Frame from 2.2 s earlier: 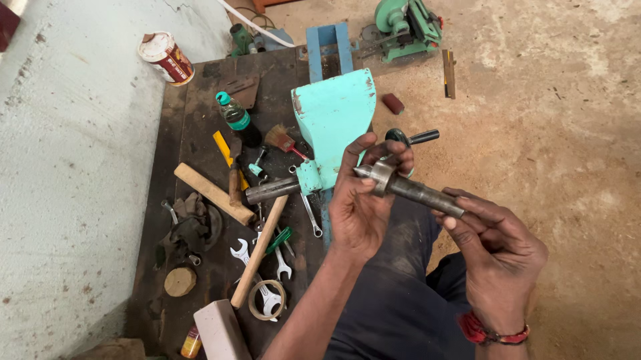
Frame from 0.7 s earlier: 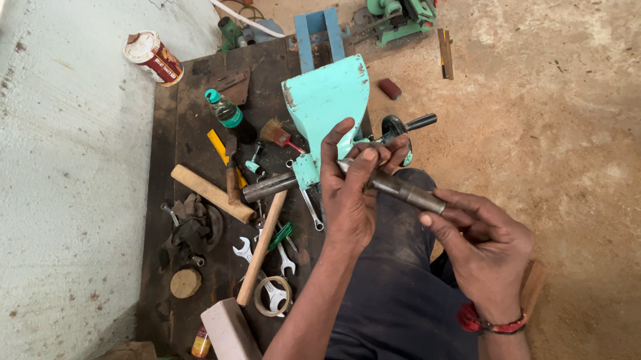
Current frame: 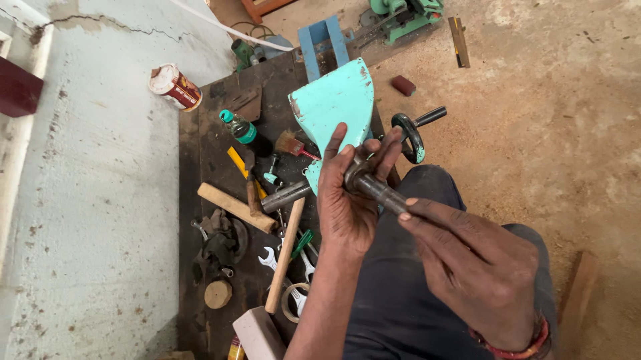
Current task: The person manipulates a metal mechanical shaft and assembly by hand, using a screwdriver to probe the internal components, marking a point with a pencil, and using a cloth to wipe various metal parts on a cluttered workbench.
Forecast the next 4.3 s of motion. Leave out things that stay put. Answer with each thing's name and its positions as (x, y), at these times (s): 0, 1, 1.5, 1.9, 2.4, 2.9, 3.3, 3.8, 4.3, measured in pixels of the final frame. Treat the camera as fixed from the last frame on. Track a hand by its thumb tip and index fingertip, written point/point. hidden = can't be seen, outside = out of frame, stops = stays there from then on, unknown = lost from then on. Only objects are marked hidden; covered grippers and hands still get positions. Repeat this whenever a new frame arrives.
steel lathe live center with tapered shank: (373, 186) (398, 190) (387, 183) (397, 176) (398, 170) (413, 177) (428, 189) (409, 189) (233, 204)
left hand: (346, 148)/(345, 125) (368, 148)/(344, 115) (351, 160)/(381, 154) (381, 203)/(382, 151) (381, 186)/(386, 145) (417, 216)/(398, 163) (435, 223)/(413, 169) (412, 213)/(386, 169) (196, 201)/(236, 186)
right hand: (419, 229)/(410, 215) (427, 223)/(443, 199) (418, 221)/(439, 196) (441, 213)/(456, 196) (464, 194)/(442, 190) (465, 195)/(437, 191) (438, 192)/(423, 182) (417, 179)/(398, 173) (323, 215)/(324, 209)

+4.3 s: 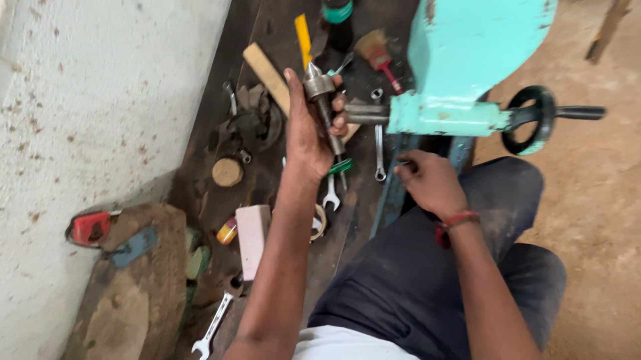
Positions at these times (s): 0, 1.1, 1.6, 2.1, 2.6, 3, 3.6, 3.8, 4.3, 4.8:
steel lathe live center with tapered shank: (322, 100) (334, 142) (389, 170) (446, 189) (538, 200) (528, 178) (520, 173) (527, 175) stops
green-handled screwdriver with yellow shaft: (334, 169) (405, 153) (479, 181) (551, 166) (575, 159) (608, 150) outside outside outside outside
left hand: (281, 72)/(336, 78) (359, 158)/(350, 138) (406, 191)/(407, 171) (461, 169)/(469, 172) (550, 177)/(549, 114) (488, 148)/(519, 166) (526, 153)/(540, 175) (535, 157)/(545, 180) (536, 156)/(550, 181) (537, 157)/(550, 178)
right hand: (400, 162)/(400, 154) (444, 150)/(441, 151) (555, 168)/(528, 172) (531, 188)/(520, 193) (524, 190)/(526, 186) (523, 172)/(547, 176) (639, 253)/(625, 243) (604, 245)/(607, 236) (589, 212)/(589, 209) (592, 211)/(593, 207)

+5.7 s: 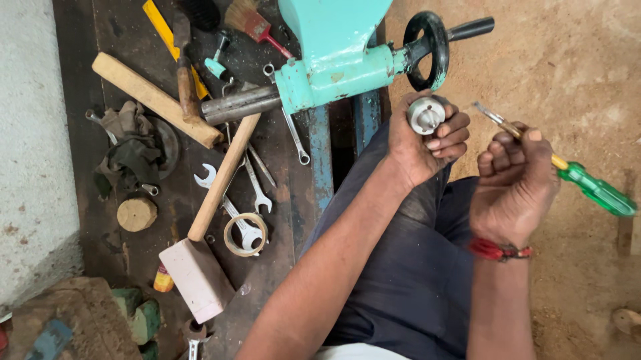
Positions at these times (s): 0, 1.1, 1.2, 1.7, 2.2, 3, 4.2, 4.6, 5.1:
steel lathe live center with tapered shank: (426, 115) (150, 154) (159, 152) (232, 125) (276, 121) (408, 134) (407, 131) (412, 133) (419, 133)
green-handled screwdriver with yellow shaft: (561, 165) (263, 154) (272, 163) hidden hidden (297, 144) stops
gray pencil with orange end: (259, 162) (259, 162) (259, 162) (299, 160) (351, 156) (474, 190) (520, 145) (489, 171) (476, 190)
left hand: (426, 89)/(441, 116) (128, 125)/(163, 143) (135, 124)/(172, 141) (214, 97)/(246, 121) (266, 92)/(290, 117) (414, 111)/(428, 136) (411, 109)/(422, 138) (416, 110)/(425, 138) (424, 111)/(431, 137)
right hand: (540, 131)/(522, 131) (278, 194)/(287, 183) (282, 192)/(294, 182) (277, 149)/(283, 146) (340, 177)/(352, 171) (442, 154)/(444, 140) (456, 162)/(457, 149) (453, 150)/(459, 142) (457, 164)/(452, 148)

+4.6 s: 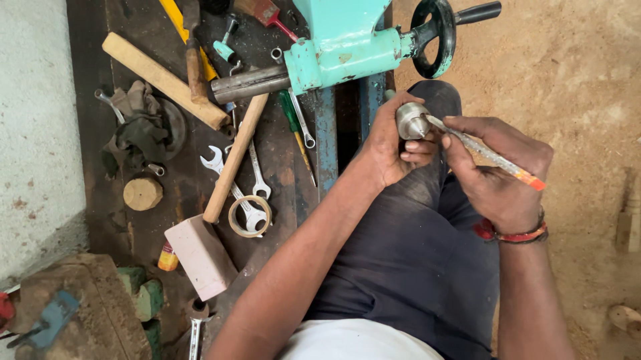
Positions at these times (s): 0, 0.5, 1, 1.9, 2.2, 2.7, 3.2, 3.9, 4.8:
steel lathe live center with tapered shank: (411, 119) (418, 120) (419, 122) (406, 118) (400, 92) (385, 104) (403, 110) (405, 108) (423, 120)
gray pencil with orange end: (485, 151) (471, 169) (517, 125) (501, 152) (541, 144) (498, 155) (501, 166) (509, 168) (542, 135)
left hand: (416, 96)/(424, 124) (423, 97)/(430, 123) (426, 99)/(427, 126) (411, 95)/(424, 122) (377, 58)/(387, 87) (386, 71)/(408, 98) (407, 74)/(428, 107) (405, 75)/(420, 100) (429, 93)/(435, 122)
right hand: (450, 133)/(456, 125) (454, 146)/(449, 129) (468, 124)/(462, 119) (501, 143)/(484, 137) (508, 126)/(501, 121) (459, 135)/(460, 122) (459, 138)/(463, 120) (461, 143)/(464, 121) (504, 125)/(493, 115)

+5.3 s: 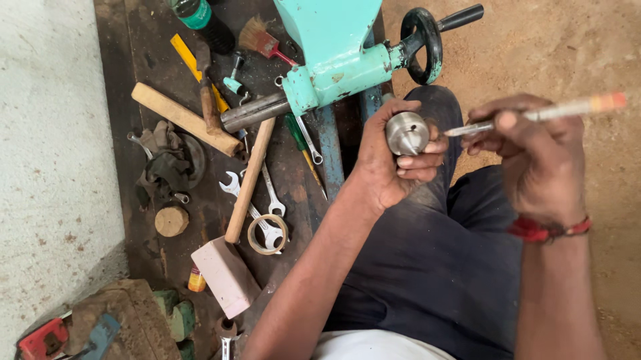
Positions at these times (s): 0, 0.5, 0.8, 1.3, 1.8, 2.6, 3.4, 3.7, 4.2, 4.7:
steel lathe live center with tapered shank: (407, 133) (407, 133) (408, 133) (401, 131) (401, 132) (395, 122) (302, 34) (348, 105) (377, 128) (381, 127)
gray pencil with orange end: (534, 116) (520, 152) (504, 162) (494, 149) (492, 148) (479, 168) (493, 167) (486, 165) (477, 175) (464, 184)
left hand: (409, 100)/(428, 136) (409, 100)/(429, 135) (411, 99)/(424, 134) (405, 107)/(412, 128) (402, 104)/(417, 130) (395, 95)/(412, 118) (328, 19)/(324, 49) (339, 68)/(358, 87) (366, 96)/(390, 112) (366, 95)/(394, 112)
right hand: (506, 116)/(492, 128) (479, 142)/(483, 129) (459, 149)/(464, 128) (449, 154)/(449, 137) (467, 145)/(460, 134) (454, 152)/(460, 141) (467, 147)/(465, 138) (463, 151)/(455, 141) (442, 162)/(446, 148) (427, 165)/(434, 151)

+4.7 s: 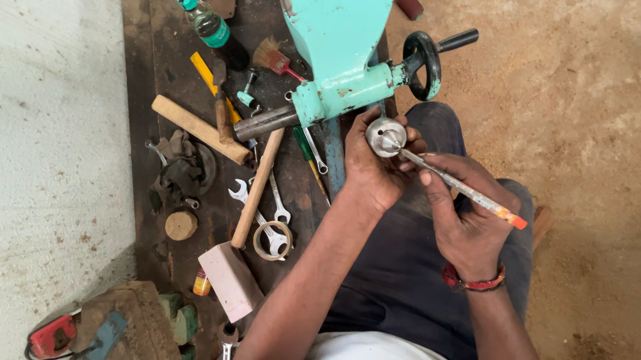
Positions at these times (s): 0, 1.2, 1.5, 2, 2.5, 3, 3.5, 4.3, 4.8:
steel lathe live center with tapered shank: (386, 137) (391, 139) (387, 137) (385, 133) (388, 135) (396, 137) (367, 130) (383, 139) (388, 143)
gray pencil with orange end: (462, 187) (481, 157) (479, 166) (448, 204) (417, 214) (450, 201) (499, 188) (460, 201) (465, 200)
left hand: (372, 108)/(398, 123) (378, 111)/(406, 125) (376, 106)/(401, 121) (372, 106)/(397, 118) (367, 105)/(399, 116) (389, 108)/(409, 126) (360, 106)/(372, 120) (379, 108)/(397, 132) (389, 114)/(403, 138)
right hand: (426, 169)/(433, 156) (434, 158)/(431, 148) (442, 164)/(437, 155) (420, 179)/(428, 168) (410, 190)/(409, 162) (429, 180)/(438, 173) (459, 172)/(455, 166) (421, 182)/(426, 167) (426, 187)/(426, 173)

